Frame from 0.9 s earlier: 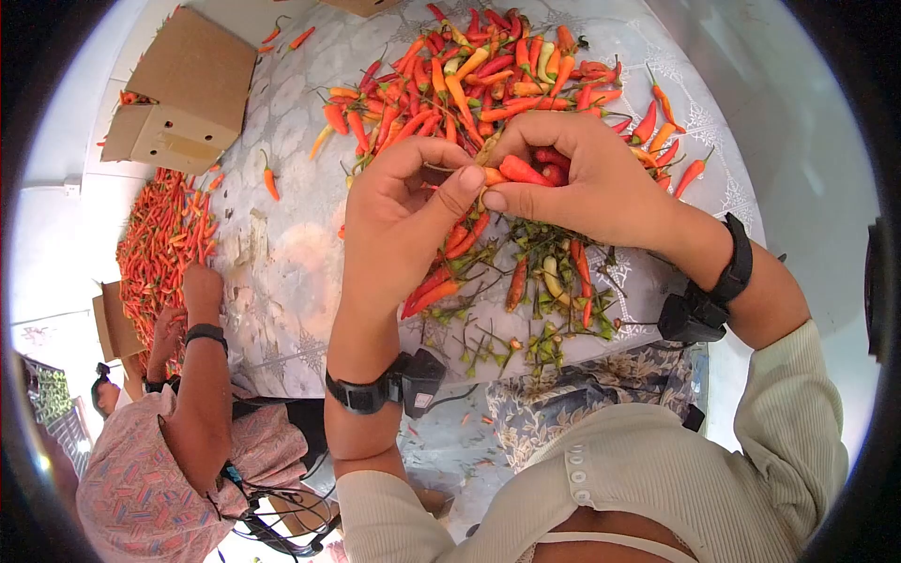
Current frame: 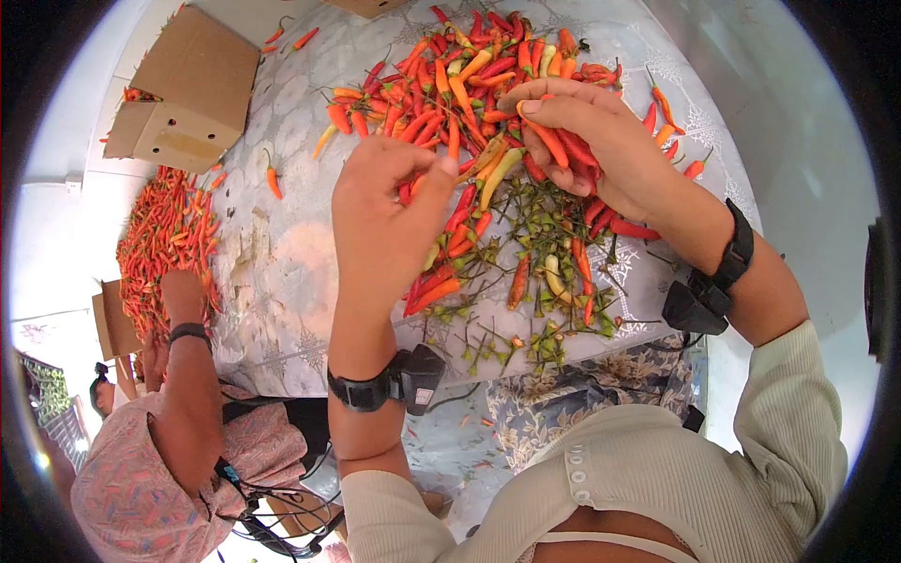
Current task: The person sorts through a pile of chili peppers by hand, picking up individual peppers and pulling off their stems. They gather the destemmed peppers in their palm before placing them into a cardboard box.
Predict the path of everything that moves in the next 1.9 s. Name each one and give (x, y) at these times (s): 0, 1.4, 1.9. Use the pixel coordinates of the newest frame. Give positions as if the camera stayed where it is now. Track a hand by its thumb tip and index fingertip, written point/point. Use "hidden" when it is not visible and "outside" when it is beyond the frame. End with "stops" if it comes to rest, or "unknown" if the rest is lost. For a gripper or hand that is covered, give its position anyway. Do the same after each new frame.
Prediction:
handful of destemmed chili peppers: (574, 152) (555, 142) (553, 153)
orange chili pepper: (546, 139) (528, 146) hidden
red chili pepper: hidden (470, 159) (490, 162)
left hand: (448, 170)/(438, 174) (478, 170)/(456, 148) (453, 145)/(432, 125)
right hand: (528, 99)/(510, 111) (491, 162)/(498, 167) (491, 173)/(486, 171)

